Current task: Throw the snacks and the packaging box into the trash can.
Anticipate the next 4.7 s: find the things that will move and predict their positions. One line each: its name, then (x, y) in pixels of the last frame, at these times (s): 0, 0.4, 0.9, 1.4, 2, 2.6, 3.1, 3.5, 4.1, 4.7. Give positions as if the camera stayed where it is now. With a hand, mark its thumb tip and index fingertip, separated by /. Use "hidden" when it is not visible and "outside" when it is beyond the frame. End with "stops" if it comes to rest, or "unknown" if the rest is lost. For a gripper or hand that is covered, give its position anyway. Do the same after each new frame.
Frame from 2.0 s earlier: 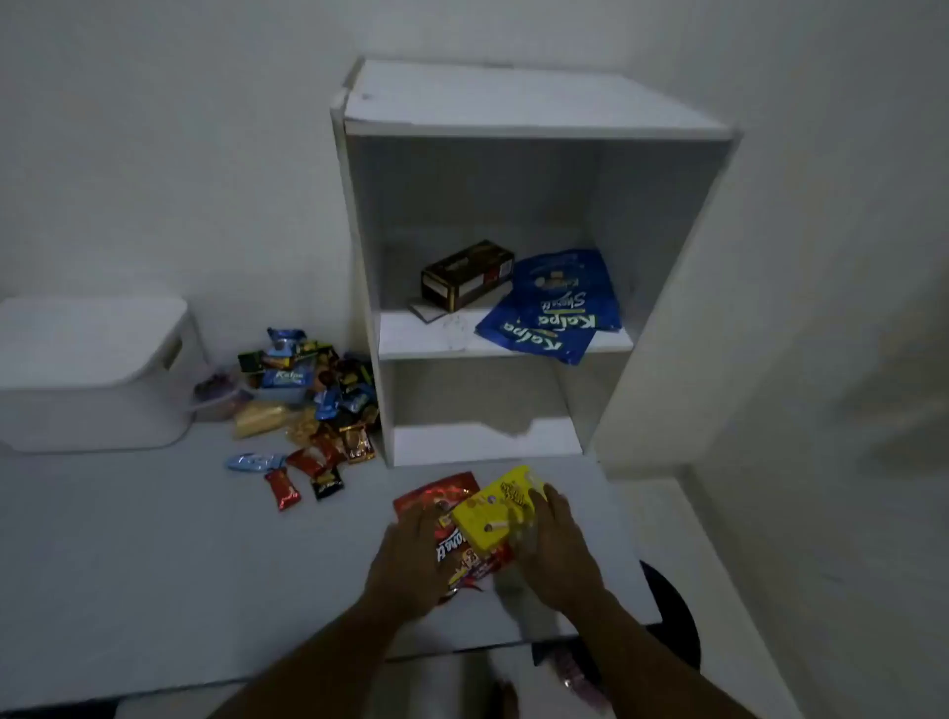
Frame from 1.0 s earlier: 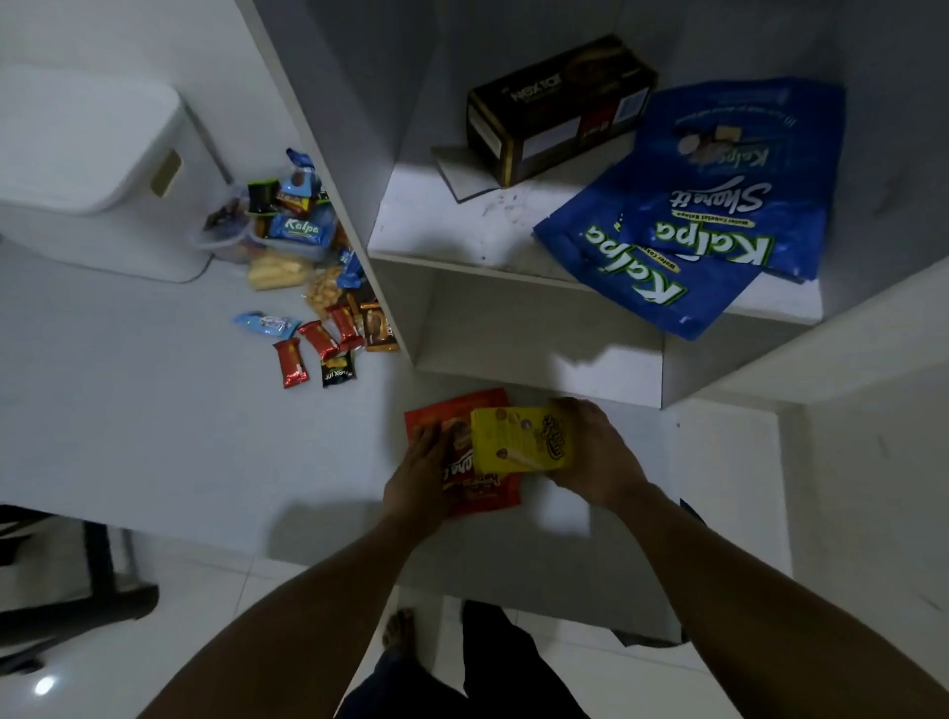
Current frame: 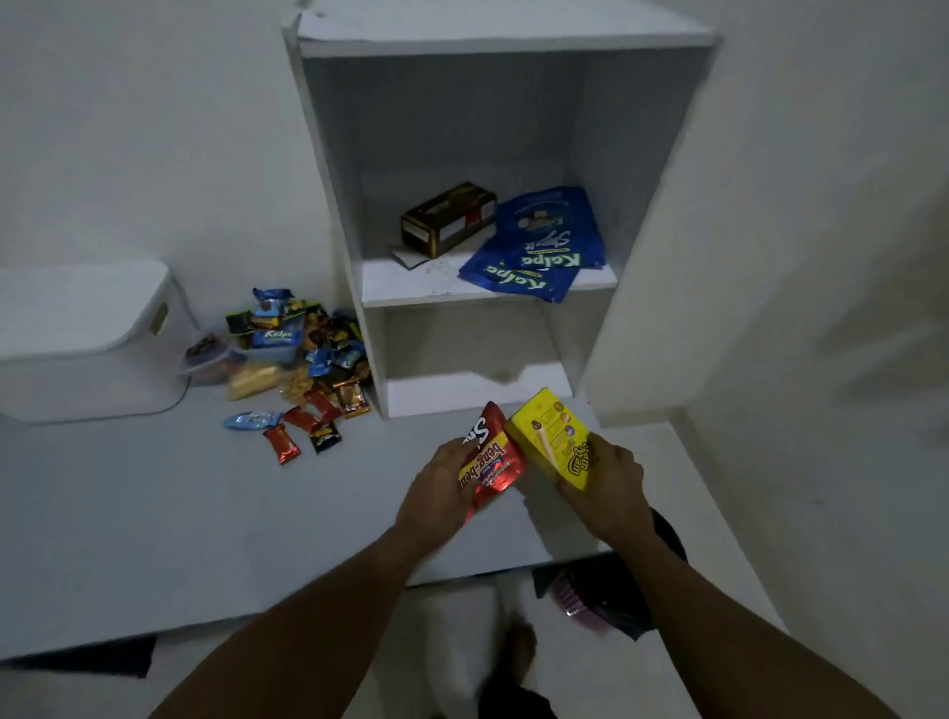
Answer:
red snack pouch: (489, 460) (624, 468) (724, 483) (661, 547) (653, 540) hidden hidden hidden hidden hidden
yellow snack box: (553, 437) (697, 474) (777, 490) (742, 528) (675, 531) hidden hidden hidden hidden hidden
left hand: (476, 476)/(472, 436) (615, 492)/(612, 449) (743, 523)/(703, 481) (682, 580)/(643, 542) (656, 541)/(623, 529) (669, 457)/(641, 444) (500, 288)/(491, 270) (462, 240)/(438, 193) (429, 241)/(422, 204) (428, 240)/(420, 204)
right hand: (553, 482)/(583, 450) (698, 498)/(726, 483) (798, 506)/(798, 508) (751, 529)/(762, 551) (700, 519)/(698, 546) (688, 424)/(677, 425) (562, 253)/(554, 246) (520, 257)/(546, 212) (513, 260)/(517, 248) (515, 258)/(479, 213)

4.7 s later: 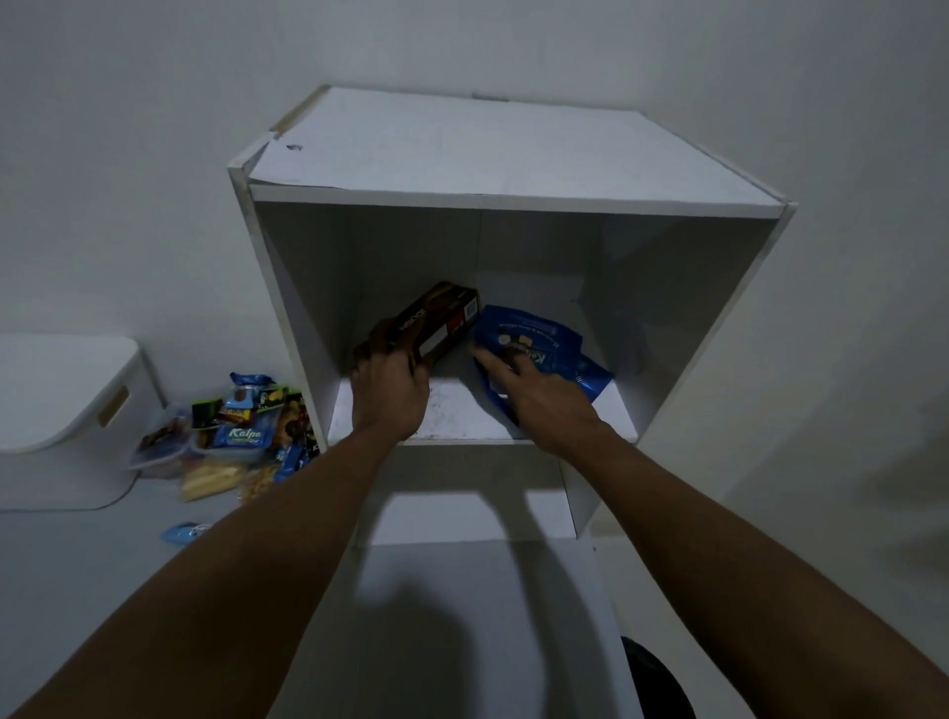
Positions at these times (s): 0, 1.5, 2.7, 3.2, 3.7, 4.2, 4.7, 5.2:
dark brown carton box: (429, 325) (419, 333) (764, 701) (699, 680) (636, 695) (606, 717) hidden hidden
blue Kalpa snack pouches: (537, 360) (620, 373) outside outside outside hidden hidden hidden
left hand: (418, 364)/(414, 322) (418, 389)/(395, 344) outside/(746, 702) (713, 699)/(695, 694) (652, 718)/(631, 703) outside (692, 676)/(657, 654) (562, 699)/(519, 664)
right hand: (517, 398)/(479, 347) (642, 384)/(661, 313) outside outside/(818, 692) (717, 697)/(709, 663) (675, 694)/(669, 667) (718, 622)/(705, 593) (612, 586)/(592, 546)

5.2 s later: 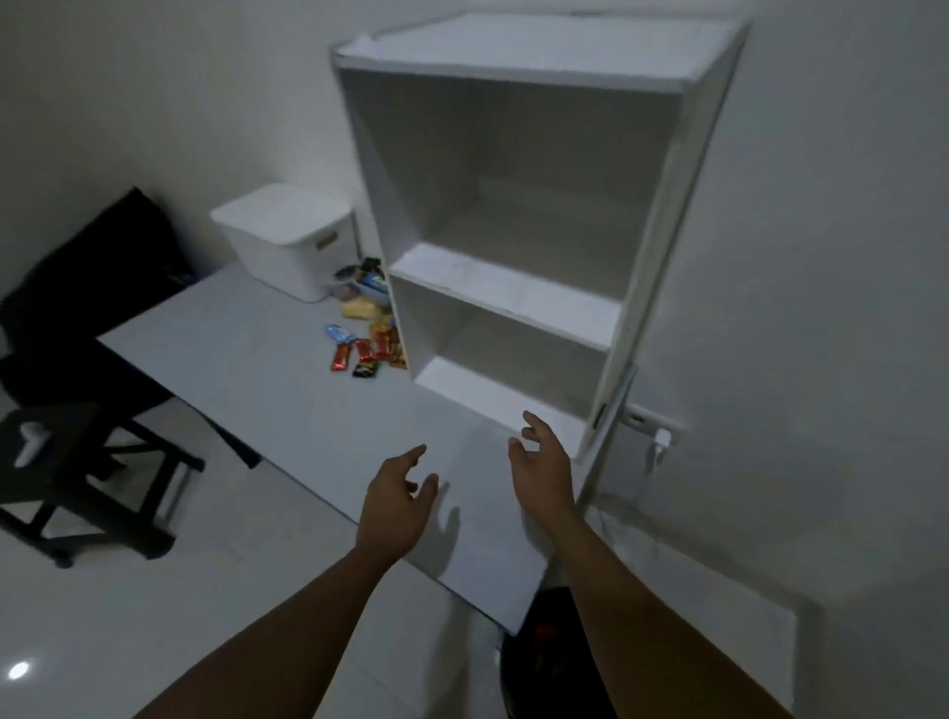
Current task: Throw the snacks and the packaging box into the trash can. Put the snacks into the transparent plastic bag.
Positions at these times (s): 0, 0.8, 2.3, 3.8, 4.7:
clear bag of yellow stick snacks: (359, 308) (359, 308) (359, 304) (317, 327) (310, 278)
left hand: (435, 476)/(424, 445) (229, 346)/(229, 323) (336, 311)/(347, 296) (309, 318)/(312, 288) (286, 245)/(286, 246)
right hand: (515, 438)/(523, 412) (307, 347)/(319, 324) (357, 302)/(356, 307) (327, 303)/(347, 309) (325, 255)/(322, 263)

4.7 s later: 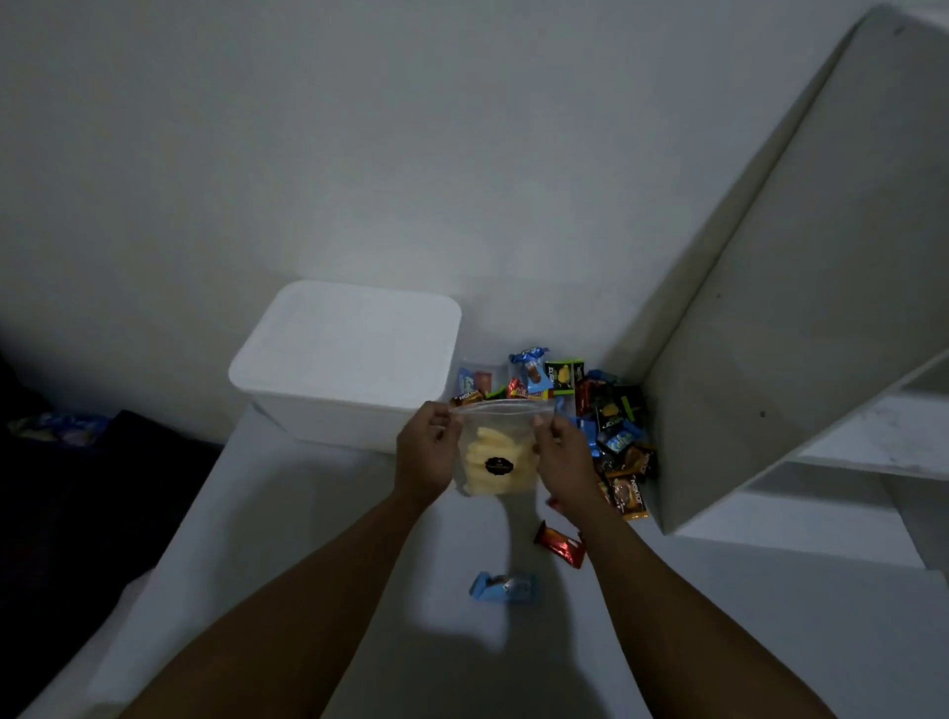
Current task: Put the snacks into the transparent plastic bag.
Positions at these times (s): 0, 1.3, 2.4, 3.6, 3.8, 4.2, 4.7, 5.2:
clear bag of yellow stick snacks: (498, 451) (414, 405) (414, 405) (421, 390) (414, 390) (395, 404) (409, 394) (409, 381)
left hand: (456, 417)/(456, 418) (412, 309)/(422, 322) (423, 327)/(418, 337) (408, 297)/(414, 297) (397, 286)/(409, 288) (421, 294)/(436, 308) (411, 285)/(428, 296) (396, 269)/(408, 277)
right hand: (536, 417)/(525, 428) (443, 328)/(453, 334) (465, 336)/(472, 343) (507, 321)/(512, 324) (500, 323)/(514, 320) (428, 301)/(447, 329) (435, 304)/(442, 322) (488, 332)/(500, 348)

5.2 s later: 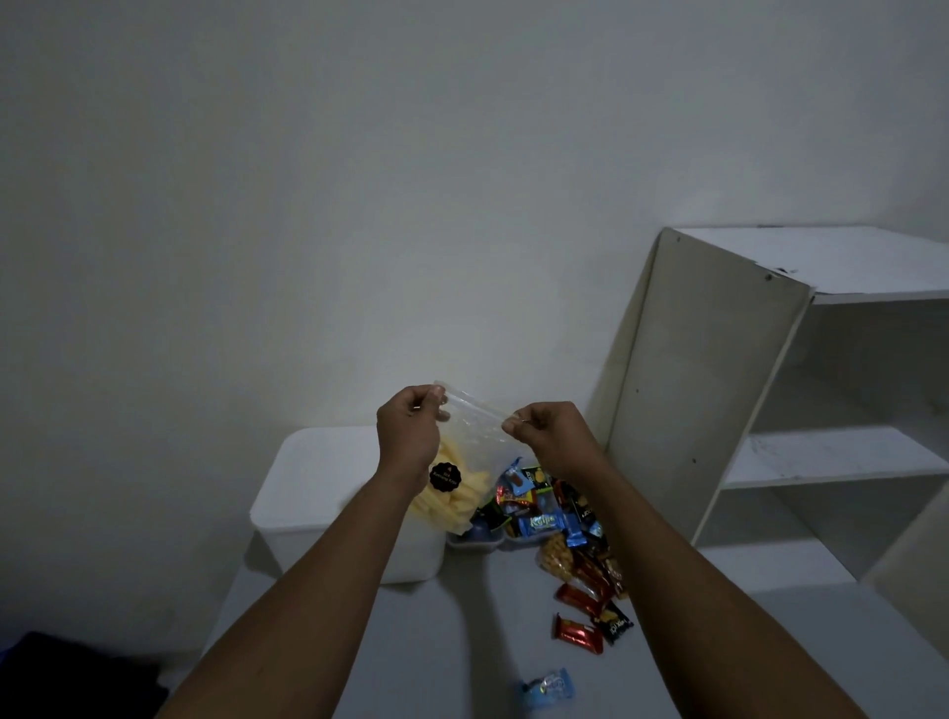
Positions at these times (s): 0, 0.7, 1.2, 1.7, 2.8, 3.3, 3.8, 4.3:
clear bag of yellow stick snacks: (457, 465) (461, 493) (473, 492) (469, 485) (466, 488) (453, 494) (463, 500) (481, 497)
left hand: (436, 388)/(445, 392) (455, 410)/(467, 422) (476, 397)/(465, 411) (475, 449)/(468, 426) (461, 452)/(463, 455) (460, 453)/(466, 441) (472, 453)/(469, 433) (474, 464)/(473, 435)
right hand: (505, 421)/(513, 434) (489, 420)/(487, 445) (478, 425)/(478, 446) (487, 420)/(481, 437) (473, 466)/(470, 459) (471, 458)/(467, 431) (479, 480)/(475, 433) (476, 469)/(484, 412)

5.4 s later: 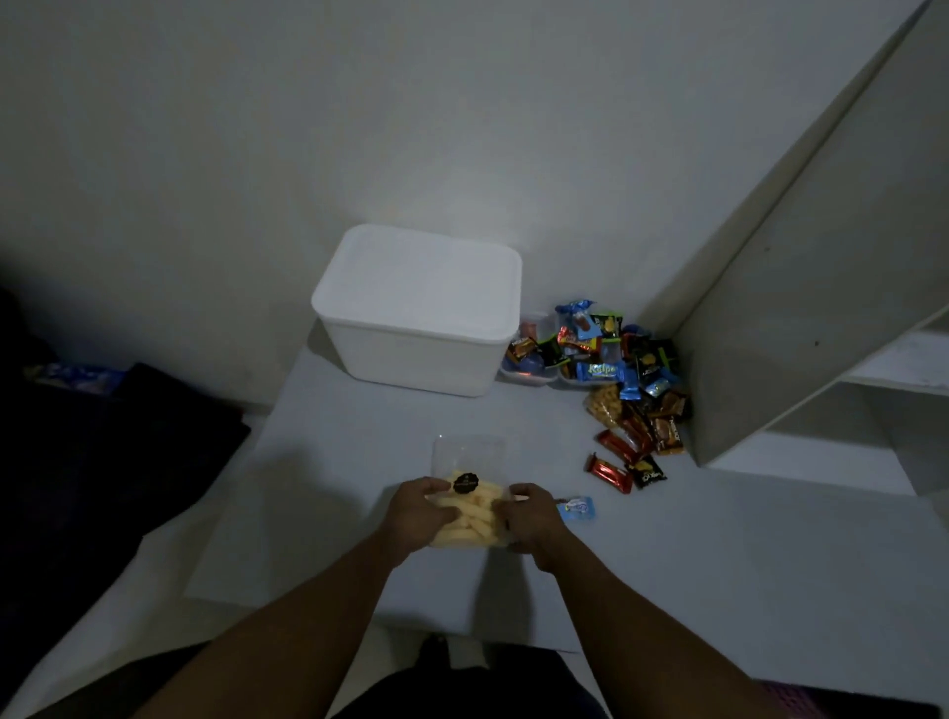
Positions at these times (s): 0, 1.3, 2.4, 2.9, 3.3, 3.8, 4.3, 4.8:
clear bag of golden bite-size snacks: (603, 405) (603, 405) (594, 424) (593, 424) (592, 428) (601, 408) (602, 392) (610, 352)
left hand: (458, 515)/(450, 489) (621, 425)/(609, 405) (589, 430)/(561, 425) (587, 436)/(570, 417) (590, 445)/(575, 428) (613, 408)/(598, 383) (605, 333)/(604, 335) (607, 282)/(611, 284)
right hand: (500, 505)/(504, 492) (643, 423)/(645, 427) (631, 404)/(629, 403) (636, 420)/(639, 409) (620, 422)/(618, 413) (624, 399)/(615, 394) (637, 347)/(630, 343) (650, 290)/(657, 267)

